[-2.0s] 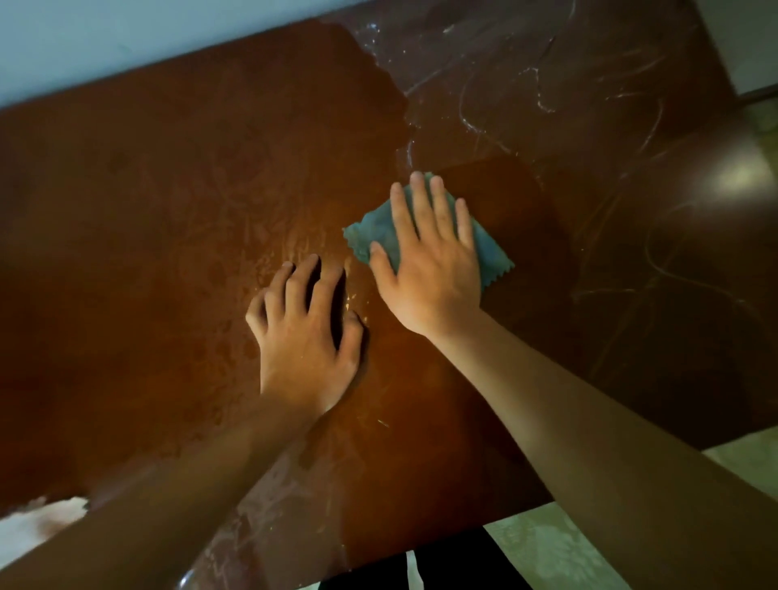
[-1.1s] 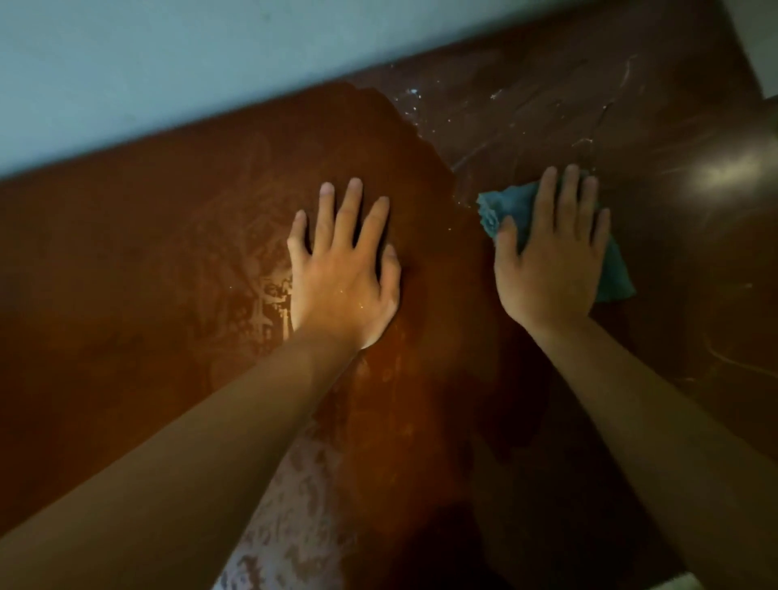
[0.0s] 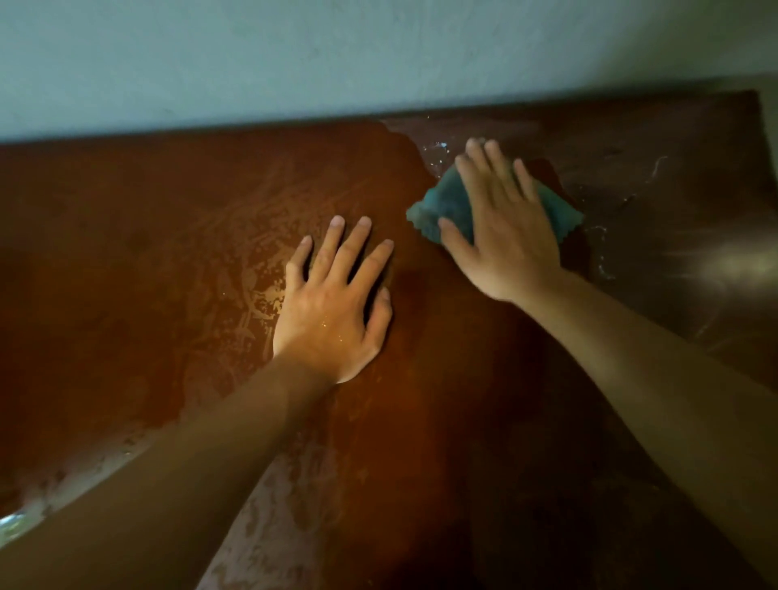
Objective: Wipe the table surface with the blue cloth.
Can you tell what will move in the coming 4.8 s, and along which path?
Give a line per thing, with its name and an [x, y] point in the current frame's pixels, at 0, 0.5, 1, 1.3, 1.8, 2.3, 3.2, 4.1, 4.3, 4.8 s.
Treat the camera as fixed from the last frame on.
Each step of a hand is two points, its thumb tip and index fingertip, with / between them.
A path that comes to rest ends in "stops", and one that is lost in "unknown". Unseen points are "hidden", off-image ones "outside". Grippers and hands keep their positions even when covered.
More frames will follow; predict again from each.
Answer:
blue cloth: [494, 209] [457, 227] [438, 190] [439, 171] [486, 183] [510, 207] [614, 238] [741, 246] [703, 250] [590, 161]
left hand: [383, 287]/[381, 239] [383, 287]/[375, 238] [386, 288]/[374, 244] [385, 287]/[376, 236] [383, 288]/[372, 236] [383, 285]/[375, 235] [530, 218]/[518, 174] [527, 221]/[510, 178] stops
right hand: [443, 213]/[467, 153] [405, 250]/[406, 187] [389, 219]/[379, 159] [398, 188]/[397, 133] [441, 188]/[454, 132] [463, 209]/[481, 154] [570, 227]/[601, 183] [705, 211]/[754, 183] [660, 230]/[698, 195] [554, 151]/[581, 102]

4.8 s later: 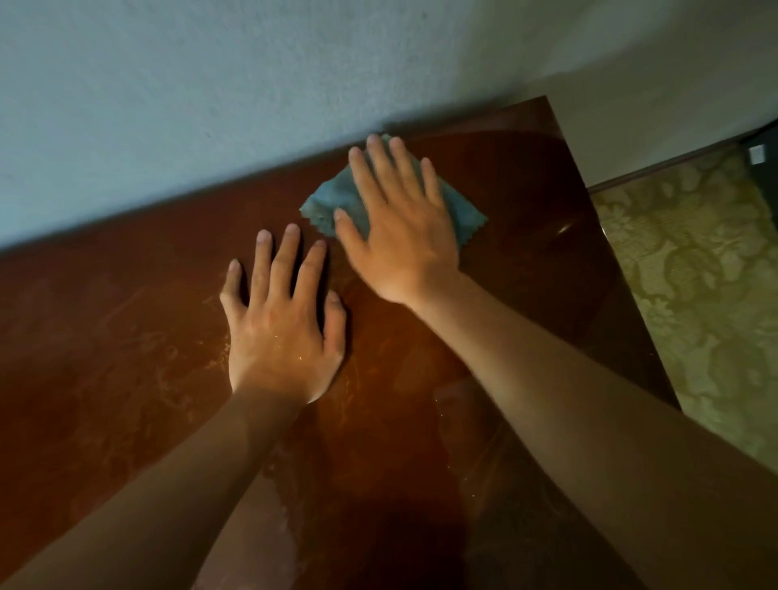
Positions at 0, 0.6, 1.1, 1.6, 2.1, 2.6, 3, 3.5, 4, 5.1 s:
blue cloth: [393, 204] [462, 171] [411, 294] [450, 352] [568, 358] [604, 396] [612, 396] [588, 428] [532, 480] outside
left hand: [330, 289]/[312, 243] [330, 291]/[312, 245] [330, 295]/[311, 245] [343, 311]/[329, 255] [417, 454]/[421, 396] [417, 453]/[422, 396] [417, 453]/[423, 398] [418, 455]/[424, 399] [418, 455]/[424, 399] [426, 476]/[430, 418]
right hand: [345, 206]/[368, 146] [415, 166]/[440, 112] [353, 311]/[372, 249] [402, 357]/[429, 297] [525, 337]/[567, 290] [563, 368]/[609, 326] [567, 375]/[608, 330] [537, 407]/[576, 357] [482, 472]/[510, 410] [431, 589]/[463, 522]

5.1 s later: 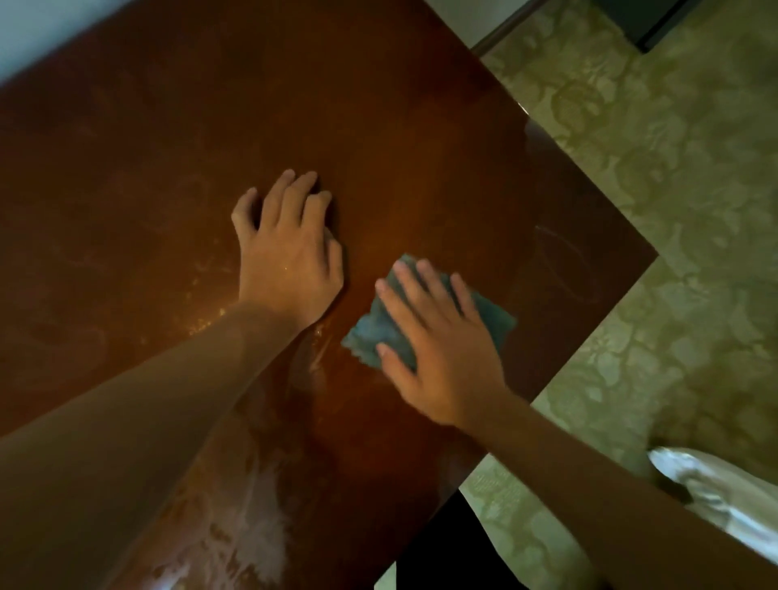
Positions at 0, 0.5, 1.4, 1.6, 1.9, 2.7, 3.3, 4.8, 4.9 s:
blue cloth: [427, 321] [444, 367] [523, 335] [454, 385] [575, 283] [543, 290] [505, 277] [515, 157] [513, 152]
left hand: [330, 230]/[321, 194] [409, 251]/[410, 212] stops
right hand: [384, 336]/[391, 277] [395, 380]/[409, 320] [480, 326]/[509, 278] [405, 394]/[424, 334] [539, 272]/[566, 228] [500, 291]/[518, 240] [460, 285]/[476, 231] [472, 161]/[488, 113] [469, 154]/[487, 105]

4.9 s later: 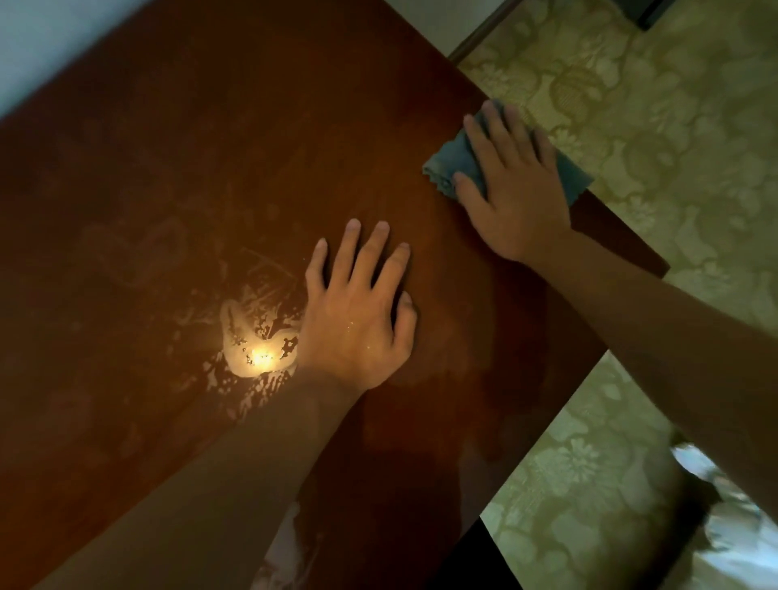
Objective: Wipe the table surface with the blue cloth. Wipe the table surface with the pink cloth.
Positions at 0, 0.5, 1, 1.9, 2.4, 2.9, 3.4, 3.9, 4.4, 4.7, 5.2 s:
blue cloth: [506, 168] [491, 277] [462, 316] [203, 586] outside outside outside outside outside outside outside
left hand: [403, 288]/[397, 242] [413, 291]/[396, 254] [383, 315]/[385, 276] outside outside outside outside outside outside outside outside
right hand: [458, 173]/[475, 118] [440, 296]/[442, 234] [411, 345]/[410, 280] outside outside outside outside outside outside outside outside

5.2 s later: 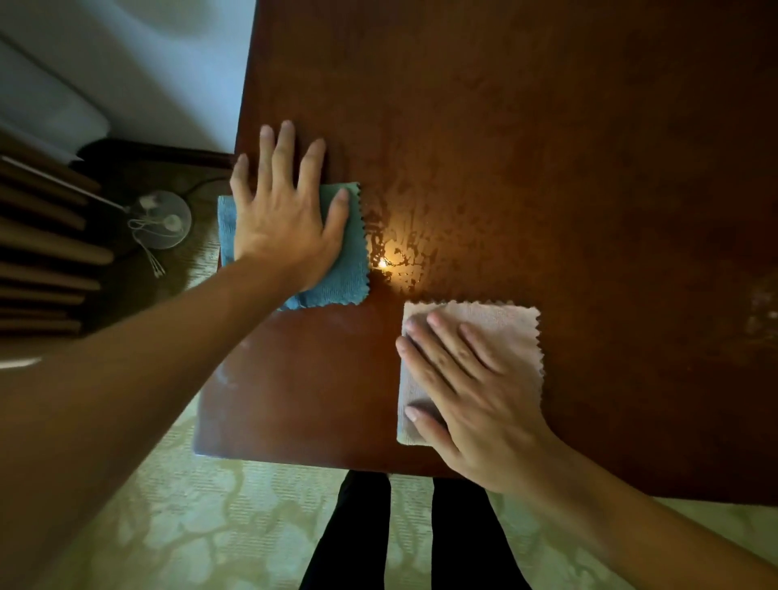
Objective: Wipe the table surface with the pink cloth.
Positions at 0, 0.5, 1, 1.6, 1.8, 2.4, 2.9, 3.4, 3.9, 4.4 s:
blue cloth: [294, 247] [293, 266] stops
pink cloth: [469, 373] [455, 249] [436, 221] [443, 209] [434, 105] [402, 56] [364, 51] [302, 97] [290, 109] [322, 91]
left hand: [341, 188]/[312, 142] [344, 211]/[327, 153] [348, 217]/[338, 164] [347, 222]/[330, 166] [346, 221]/[328, 166] [337, 220]/[318, 161] [284, 178]/[219, 152] [268, 175]/[224, 164] [271, 186]/[230, 168] [269, 183]/[229, 169]
right hand: [413, 394]/[410, 328] [392, 268]/[409, 201] [380, 245]/[392, 176] [393, 242]/[394, 175] [383, 127]/[390, 71] [348, 83]/[358, 29] [318, 84]/[316, 28] [266, 145]/[247, 84] [248, 160]/[229, 104] [285, 145]/[268, 84]

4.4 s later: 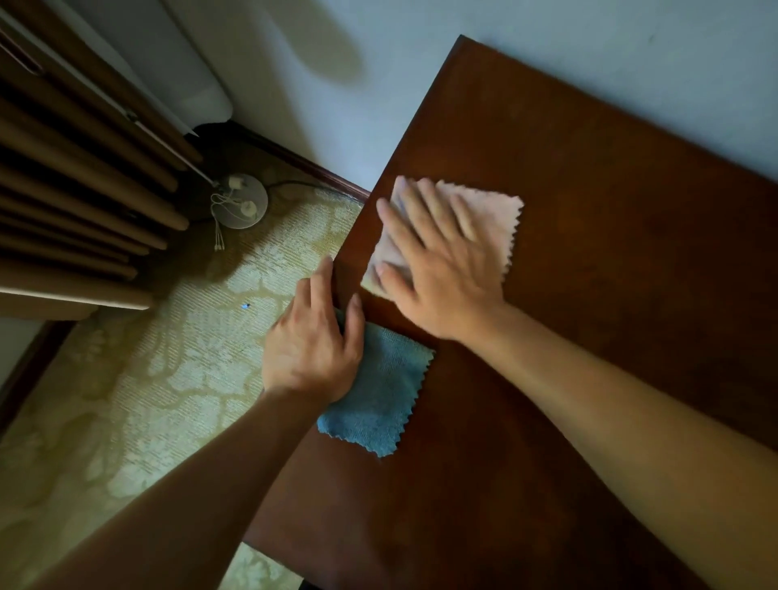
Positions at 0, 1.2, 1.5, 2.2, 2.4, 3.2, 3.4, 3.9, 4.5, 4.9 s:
pink cloth: [442, 244] [493, 144] [495, 135] [571, 125] [546, 180] [544, 260] [606, 159] [562, 268] [563, 338] [604, 276]
left hand: [359, 293]/[328, 257] [421, 200]/[401, 155] [423, 200]/[401, 155] [422, 200]/[400, 157] [425, 200]/[400, 157] [420, 199]/[399, 153] [421, 198]/[398, 152] [419, 200]/[407, 158] [467, 300]/[464, 264] [467, 303]/[468, 262]
right hand: [387, 261]/[392, 197] [434, 143]/[452, 89] [440, 132]/[451, 87] [513, 114]/[537, 72] [490, 175]/[513, 126] [481, 261]/[498, 207] [547, 150]/[579, 105] [498, 263]/[517, 210] [498, 332]/[525, 277] [541, 264]/[571, 214]

